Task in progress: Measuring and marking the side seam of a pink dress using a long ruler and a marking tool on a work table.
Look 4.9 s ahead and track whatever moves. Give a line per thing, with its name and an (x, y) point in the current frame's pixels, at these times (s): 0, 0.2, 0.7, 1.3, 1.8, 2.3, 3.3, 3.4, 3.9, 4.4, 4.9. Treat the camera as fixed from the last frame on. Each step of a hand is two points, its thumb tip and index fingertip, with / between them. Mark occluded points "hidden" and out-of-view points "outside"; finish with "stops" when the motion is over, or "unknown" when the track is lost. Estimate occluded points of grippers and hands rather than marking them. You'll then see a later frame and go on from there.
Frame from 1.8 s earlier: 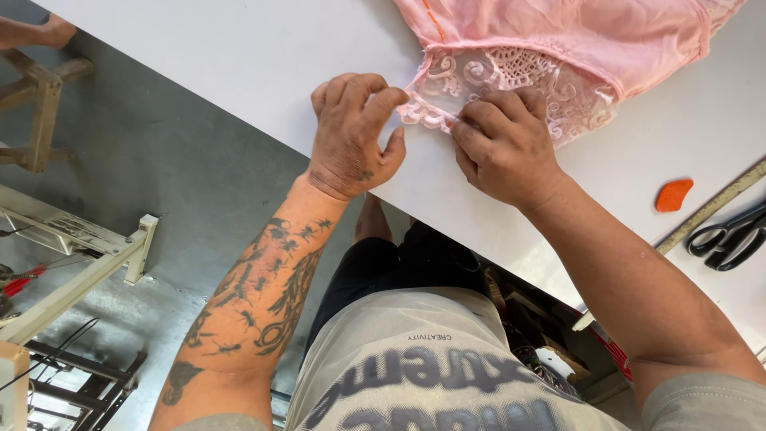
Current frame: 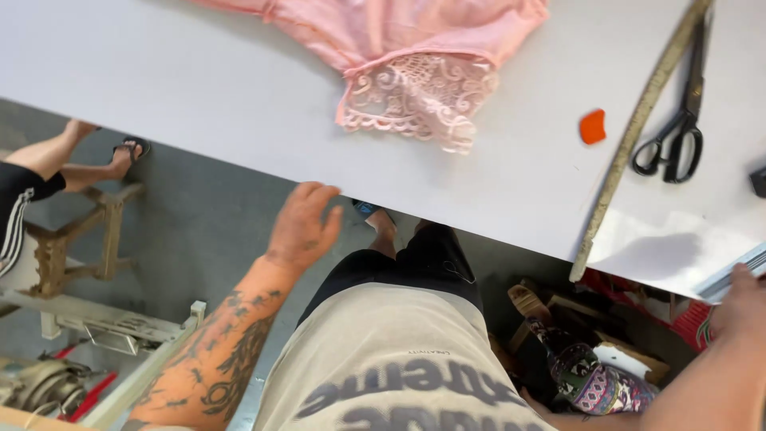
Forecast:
short straight ruler: (740, 273) (549, 157) (310, 138) (304, 101) (309, 88) (319, 88) (389, 102) (379, 105) (349, 99) (329, 111) (325, 115)
orange tailor's chalk: (592, 127) (592, 127) (592, 127) (592, 127) (592, 127) (592, 127) (592, 127) (592, 127) (465, 79) (353, 62) (358, 82)
left hand: (333, 212)/(338, 193) (398, 213)/(398, 193) (334, 136)/(338, 134) (350, 121)/(355, 125) (352, 111)/(351, 122) (355, 113)/(349, 126) (357, 121)/(349, 122) (356, 121)/(351, 119) (363, 114)/(363, 124) stops
right hand: (735, 259)/(744, 275) (524, 258)/(528, 250) (403, 125)/(399, 101) (357, 75)/(355, 64) (366, 82)/(352, 63) (374, 103)/(355, 62) (680, 171)/(694, 158) (593, 144)/(616, 128) (463, 81)/(474, 73) (370, 68)/(361, 54) (377, 87)/(378, 75)

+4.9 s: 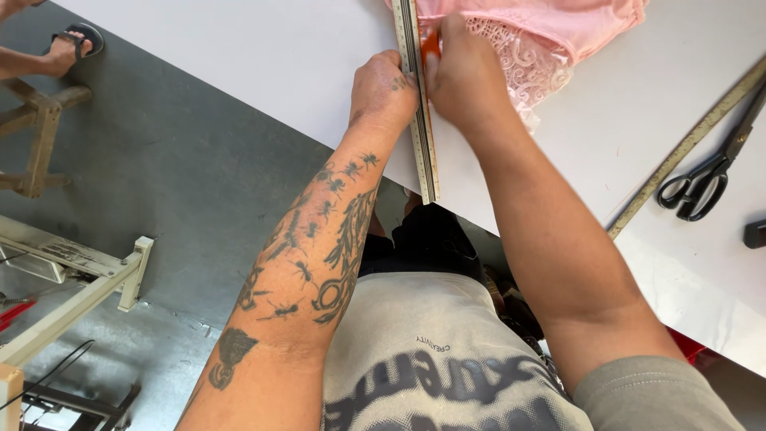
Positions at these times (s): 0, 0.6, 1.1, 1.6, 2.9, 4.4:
short straight ruler: (416, 84) (444, 119) (640, 349) hidden (622, 225) (622, 225)
orange tailor's chalk: (430, 43) (499, 205) (691, 328) hidden outside hidden
left hand: (400, 79)/(402, 86) (449, 122)/(442, 120) (397, 86)/(397, 43) (394, 59)/outside outside outside
right hand: (436, 52)/(440, 37) (484, 192)/(478, 175) (687, 323)/(677, 343) unknown

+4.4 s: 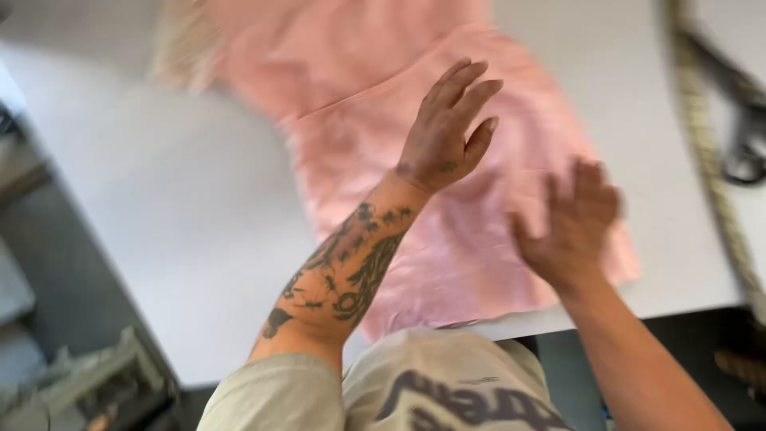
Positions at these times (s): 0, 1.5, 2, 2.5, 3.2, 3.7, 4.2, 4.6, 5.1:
pink dress with lace sleeves: (389, 126) (389, 126) (387, 121) (368, 109) (374, 108) (353, 104) (587, 82) stops
left hand: (473, 123)/(476, 90) (319, 204)/(311, 202) (301, 146)/(304, 152) (281, 138)/(292, 149) (290, 139)/(297, 146) (279, 128)/(282, 143) unknown
right hand: (506, 216)/(537, 175) (358, 217)/(359, 211) (313, 140)/(318, 136) (309, 132)/(304, 130) (307, 130)/(307, 131) (279, 129)/(267, 122) (275, 131)/(260, 120) (253, 128)/(249, 117) (269, 141)/(269, 137)

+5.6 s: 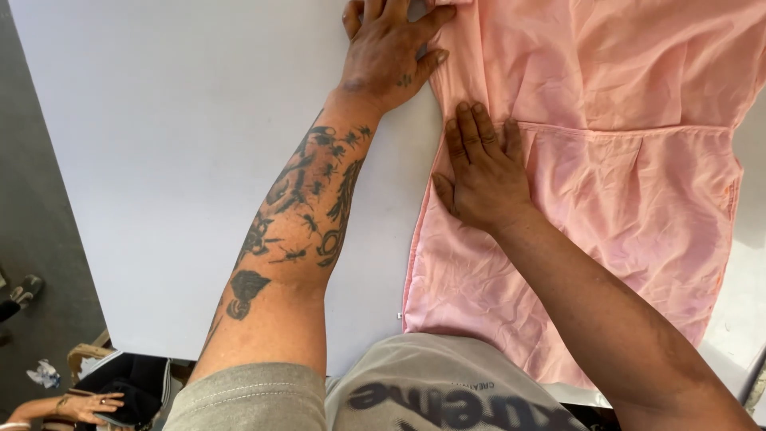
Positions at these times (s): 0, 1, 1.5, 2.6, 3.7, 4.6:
left hand: (440, 52)/(448, 11) (419, 247)/(418, 216) (416, 248)/(420, 214) (400, 358)/(397, 332) (399, 365)/(405, 326) (432, 192)/(438, 149)
right hand: (430, 174)/(448, 117) (436, 228)/(440, 229) (479, 294)/(467, 281) (422, 358)/(426, 359) (465, 340)/(461, 337) (452, 184)/(450, 163)

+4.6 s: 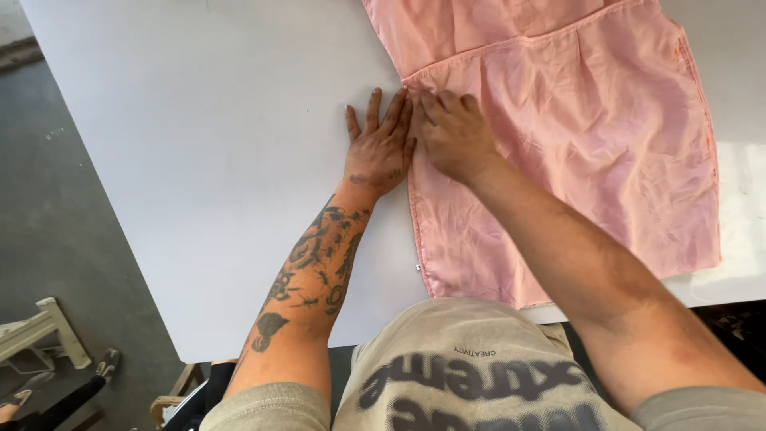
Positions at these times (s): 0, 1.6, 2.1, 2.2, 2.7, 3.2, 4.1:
right hand: (423, 121)/(417, 104) outside outside outside outside outside outside

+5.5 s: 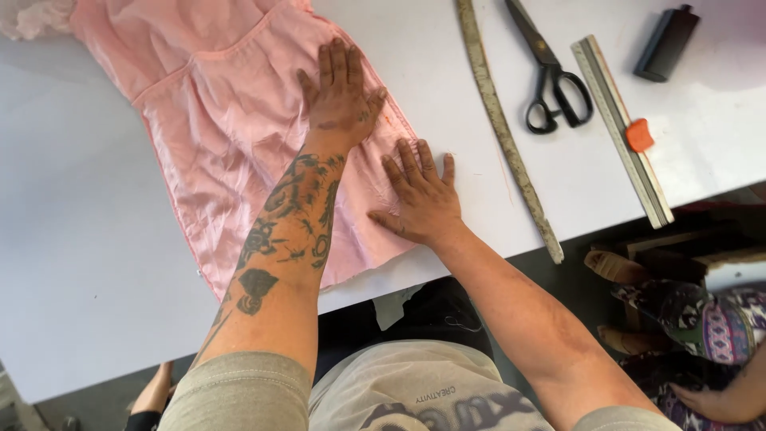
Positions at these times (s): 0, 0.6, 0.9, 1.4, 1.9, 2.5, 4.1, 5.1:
orange tailor's chalk: (639, 135) (639, 135) (639, 135) (639, 135) (639, 135) (639, 135) (634, 128) (555, 212)
long curved ruler: (493, 108) (485, 93) (374, 112) (149, 298) (173, 292) (179, 241) hidden (100, 247)
small black rectangular device: (667, 44) (667, 44) (667, 44) (672, 24) outside hidden (713, 93) hidden
left hand: (383, 88)/(351, 47) (362, 305)/(364, 285) (391, 184)/(413, 174) (212, 398)/(235, 391) (232, 369)/(252, 363) (243, 358)/(262, 350) unknown
right hand: (368, 213)/(385, 156) (524, 245)/(525, 241) (423, 306)/(425, 311) (638, 40)/(672, 28) outside outside (643, 129)/(663, 123) (547, 182)/(541, 195)

